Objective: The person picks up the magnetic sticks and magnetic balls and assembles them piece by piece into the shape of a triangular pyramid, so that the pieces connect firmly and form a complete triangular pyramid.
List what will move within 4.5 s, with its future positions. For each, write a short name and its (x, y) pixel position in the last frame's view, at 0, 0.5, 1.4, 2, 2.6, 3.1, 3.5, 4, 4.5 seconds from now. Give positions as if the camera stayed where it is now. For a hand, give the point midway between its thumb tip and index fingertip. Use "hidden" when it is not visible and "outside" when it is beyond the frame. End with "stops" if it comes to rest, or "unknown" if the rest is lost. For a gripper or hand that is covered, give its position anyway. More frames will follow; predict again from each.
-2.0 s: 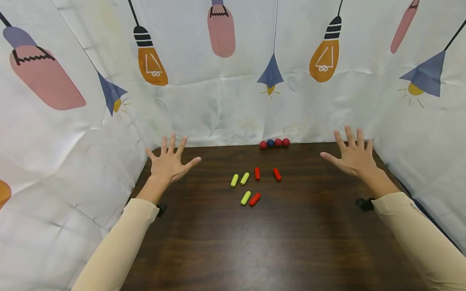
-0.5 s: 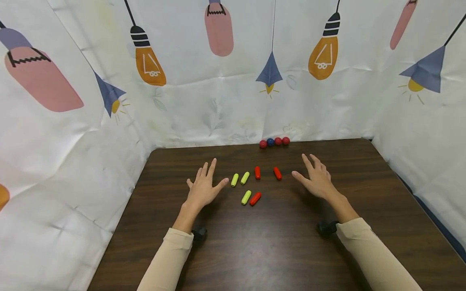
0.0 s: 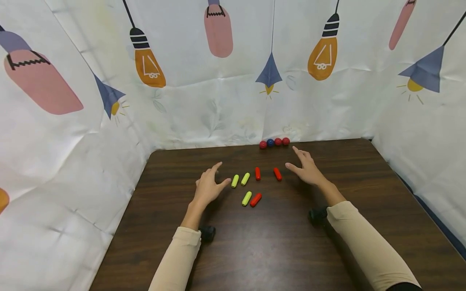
yellow magnetic stick: (235, 181) (235, 181) (235, 180) (234, 180) (232, 183) (231, 179) (236, 177) (242, 178) (249, 180)
red magnetic ball: (286, 141) (286, 141) (285, 141) (287, 142) (290, 149) (291, 157) (281, 163) (268, 172) (263, 176)
left hand: (218, 172) (227, 179) (231, 180) (229, 181) (226, 184) (225, 181) (230, 180) (237, 180) (243, 182)
right hand: (284, 155) (285, 146) (280, 142) (280, 142) (283, 151) (283, 158) (273, 165) (260, 174) (256, 179)

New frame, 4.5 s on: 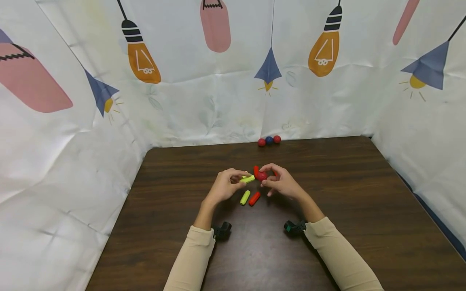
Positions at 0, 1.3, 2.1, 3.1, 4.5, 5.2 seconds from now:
yellow magnetic stick: (248, 179) (252, 182) (251, 183) (266, 170) (284, 161) (284, 161)
red magnetic ball: (262, 175) (262, 176) (262, 177) (279, 169) (296, 162) (297, 161)
left hand: (241, 181) (245, 184) (243, 184) (243, 171) (257, 145) (257, 146)
right hand: (255, 178) (255, 176) (255, 179) (272, 170) (289, 163) (290, 163)

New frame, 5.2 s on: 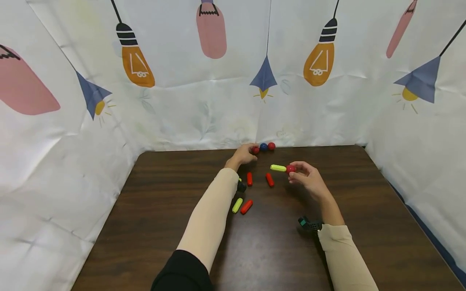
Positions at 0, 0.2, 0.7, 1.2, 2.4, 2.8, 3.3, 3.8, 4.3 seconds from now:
yellow magnetic stick: (278, 168) (278, 168) (277, 168) (276, 169) (264, 174) (261, 177) (259, 178) (256, 181) (254, 183)
red magnetic ball: (291, 169) (291, 169) (290, 170) (289, 170) (277, 174) (274, 176) (272, 177) (269, 178) (267, 179)
red magnetic ball: (256, 150) (254, 153) (251, 159) (248, 161) (246, 176) (248, 178) (247, 180) (244, 183) (242, 185)
left hand: (251, 152) (249, 154) (246, 160) (243, 161) (241, 179) (242, 181) (241, 182) (239, 185) (238, 187)
right hand: (284, 170) (284, 170) (283, 171) (282, 171) (270, 175) (267, 177) (265, 178) (262, 180) (260, 182)

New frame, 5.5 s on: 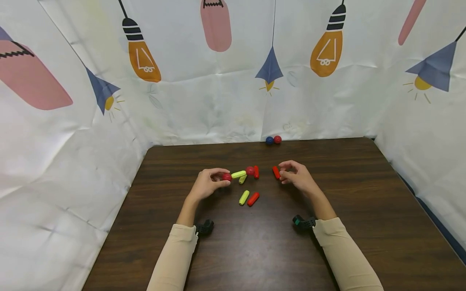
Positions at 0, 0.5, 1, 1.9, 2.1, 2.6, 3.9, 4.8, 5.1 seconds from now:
yellow magnetic stick: (239, 174) (227, 172) (222, 175) (222, 178) (222, 179) (225, 182) (225, 189) (224, 194) (224, 194)
red magnetic ball: (250, 171) (238, 168) (232, 171) (229, 170) (228, 170) (230, 173) (228, 178) (223, 182) (222, 183)
red magnetic ball: (227, 177) (217, 177) (212, 180) (216, 188) (217, 190) (219, 193) (223, 201) (224, 207) (225, 207)
yellow magnetic stick: (242, 179) (242, 179) (242, 179) (243, 179) (244, 180) (244, 179) (238, 180) (234, 181) (233, 181)
left hand: (223, 179) (212, 178) (208, 182) (209, 186) (210, 187) (214, 183) stops
right hand: (273, 171) (268, 171) (248, 172) (237, 179) (238, 182) (238, 180) (232, 181) stops

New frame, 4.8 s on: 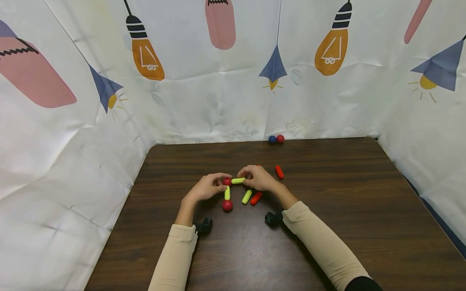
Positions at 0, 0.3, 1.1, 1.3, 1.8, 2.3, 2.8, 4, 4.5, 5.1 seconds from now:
red magnetic ball: (226, 181) (225, 182) (215, 179) stops
yellow magnetic stick: (238, 180) (237, 180) (226, 174) stops
red magnetic ball: (280, 139) (280, 139) (280, 139) (280, 139) (280, 139) (280, 139) (282, 143) (261, 164) (246, 170) (240, 172)
left hand: (221, 184) (220, 184) (211, 180) (211, 180) (210, 181) stops
right hand: (233, 181) (236, 179) (261, 164) (268, 155) (275, 144) (274, 139) (275, 143) (253, 166) (238, 173) (232, 174)

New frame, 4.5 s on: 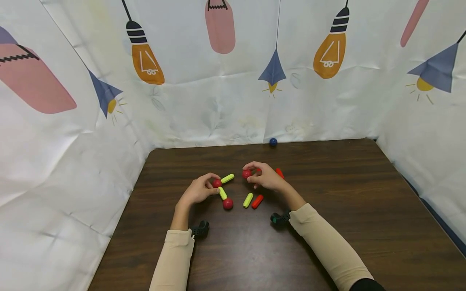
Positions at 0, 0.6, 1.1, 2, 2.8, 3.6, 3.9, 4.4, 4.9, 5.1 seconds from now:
red magnetic ball: (228, 205) (227, 206) (225, 208) (230, 204) (234, 199) (238, 198) stops
red magnetic ball: (247, 173) (240, 175) (241, 176) (241, 179) (239, 177) (236, 176) stops
yellow magnetic stick: (248, 200) (248, 200) (248, 200) (248, 200) (248, 200) (248, 200) (248, 200) (253, 195) (252, 192) (251, 184)
right hand: (238, 176) (232, 177) (232, 178) (233, 180) (239, 176) (241, 197) (241, 198) (247, 196) (243, 193) (243, 186)

